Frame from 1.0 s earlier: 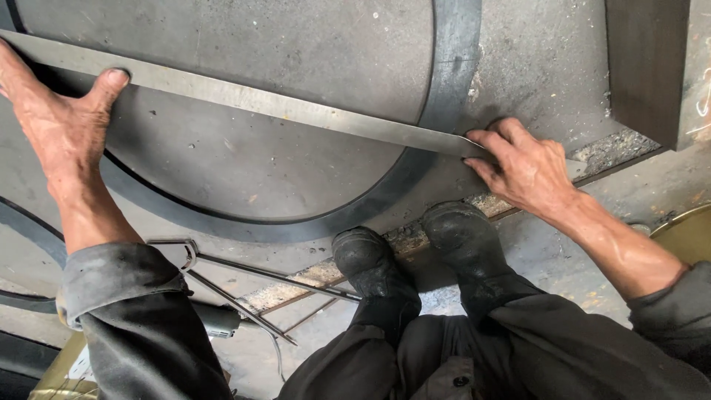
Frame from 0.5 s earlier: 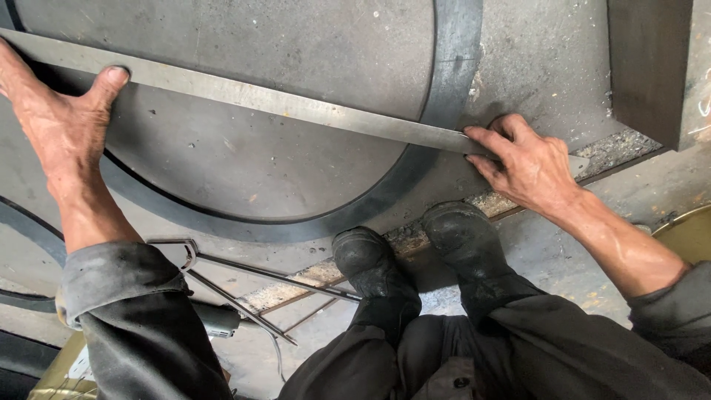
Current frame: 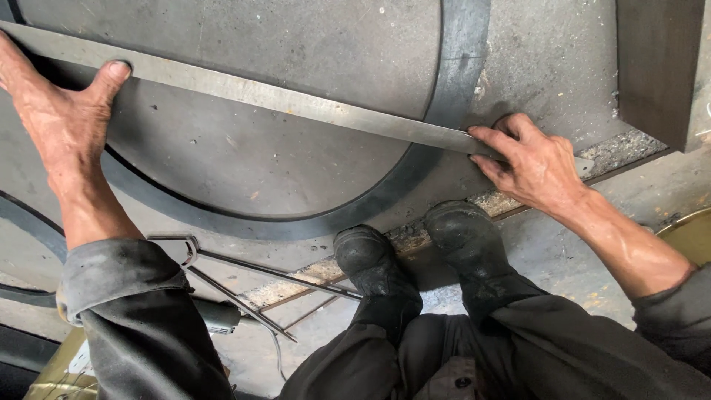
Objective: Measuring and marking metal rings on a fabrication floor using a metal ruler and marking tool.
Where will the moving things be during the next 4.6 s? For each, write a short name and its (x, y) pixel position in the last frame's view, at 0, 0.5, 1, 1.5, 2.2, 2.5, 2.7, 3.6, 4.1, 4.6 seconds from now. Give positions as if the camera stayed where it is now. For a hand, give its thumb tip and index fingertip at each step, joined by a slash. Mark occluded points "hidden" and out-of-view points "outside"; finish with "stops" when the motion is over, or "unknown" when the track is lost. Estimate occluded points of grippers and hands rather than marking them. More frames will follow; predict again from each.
long steel ruler: (253, 94) (247, 91) (284, 95) (275, 91) (277, 94) (275, 92) (274, 93) (273, 94) (273, 94) (230, 93)
thin metal marking scribe: (475, 137) (487, 140) (497, 143) (500, 141) (503, 143) (503, 143) (501, 145) (499, 149) (495, 158) (468, 140)
left hand: (124, 97)/(5, 34) (126, 91)/outside (165, 71)/(14, 18) (164, 73)/(42, 22) (166, 80)/(51, 29) (164, 79)/(47, 28) (166, 79)/(49, 29) (161, 75)/(47, 24) (161, 75)/(47, 23) (111, 94)/outside
right hand: (476, 164)/(474, 133) (485, 156)/(479, 124) (503, 167)/(503, 140) (504, 166)/(505, 135) (507, 170)/(507, 137) (508, 171)/(506, 137) (505, 173)/(504, 138) (501, 173)/(498, 139) (495, 184)/(494, 150) (475, 164)/(469, 132)

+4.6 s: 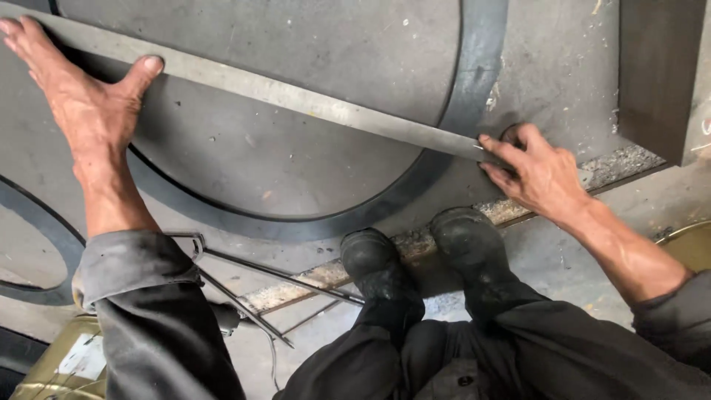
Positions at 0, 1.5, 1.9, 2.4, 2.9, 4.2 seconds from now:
long steel ruler: (267, 91) (267, 93) (267, 93) (262, 86) (256, 84) (243, 69)
thin metal marking scribe: (482, 149) (466, 146) (461, 144) (473, 145) (472, 129) hidden
left hand: (152, 86)/(25, 27) (161, 92)/(46, 26) (159, 91)/(68, 37) (156, 84)/(89, 45) (140, 87)/(42, 48) (215, 53)/(95, 10)
right hand: (487, 172)/(483, 142) (480, 160)/(476, 151) (476, 163)/(471, 149) (490, 164)/(495, 162) (490, 147)/(486, 136) outside

